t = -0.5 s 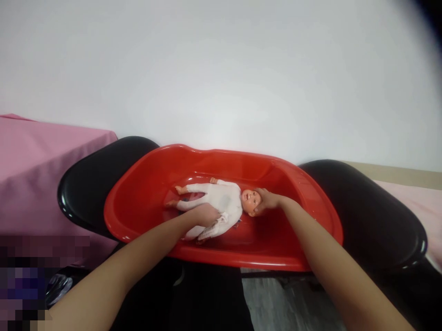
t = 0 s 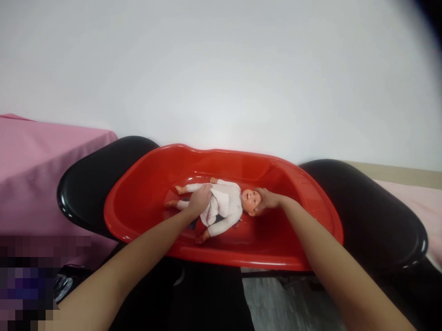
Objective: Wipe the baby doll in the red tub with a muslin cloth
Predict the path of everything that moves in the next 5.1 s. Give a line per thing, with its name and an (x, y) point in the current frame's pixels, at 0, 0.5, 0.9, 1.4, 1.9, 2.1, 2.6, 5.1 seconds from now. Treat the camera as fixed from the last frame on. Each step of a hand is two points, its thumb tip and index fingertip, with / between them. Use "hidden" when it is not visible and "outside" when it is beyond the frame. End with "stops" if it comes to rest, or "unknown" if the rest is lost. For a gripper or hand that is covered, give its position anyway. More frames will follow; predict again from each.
white muslin cloth: (215, 206) (209, 191) (210, 190) (195, 188) (187, 188) (185, 188) (185, 187) (189, 190)
left hand: (211, 190)/(214, 186) (206, 187)/(208, 182) (213, 198)/(212, 194) (192, 194)/(192, 193) (185, 196)/(181, 193) (180, 196)/(178, 193) (198, 192)/(200, 188) (193, 193)/(193, 190)

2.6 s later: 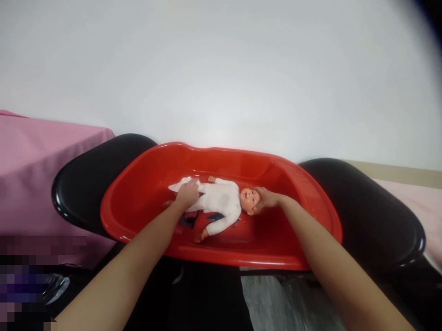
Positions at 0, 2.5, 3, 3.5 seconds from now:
white muslin cloth: (184, 186) (188, 189) (204, 199) (224, 211)

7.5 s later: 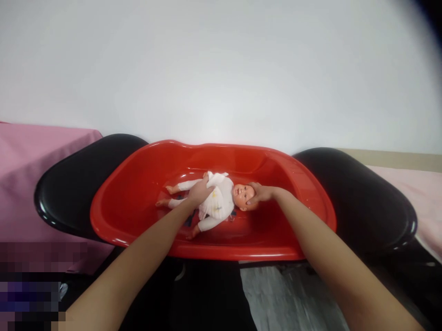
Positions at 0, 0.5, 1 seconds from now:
white muslin cloth: (214, 198) (213, 199) (205, 196)
left hand: (212, 186)/(209, 179) (213, 193)/(216, 187) (198, 188)/(199, 187)

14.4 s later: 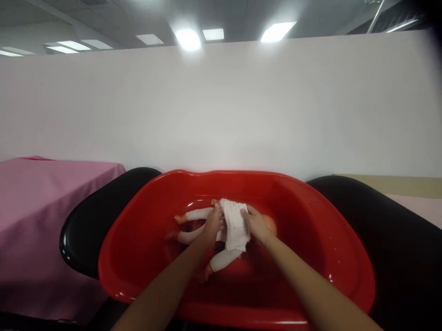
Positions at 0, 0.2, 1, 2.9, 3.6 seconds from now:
white muslin cloth: (234, 222) (228, 223) (228, 227) (234, 211) (231, 211)
right hand: (241, 208)/(238, 210) (236, 215)/(238, 200) (244, 220)/(236, 215) (250, 200)/(250, 187) (253, 205)/(251, 191)

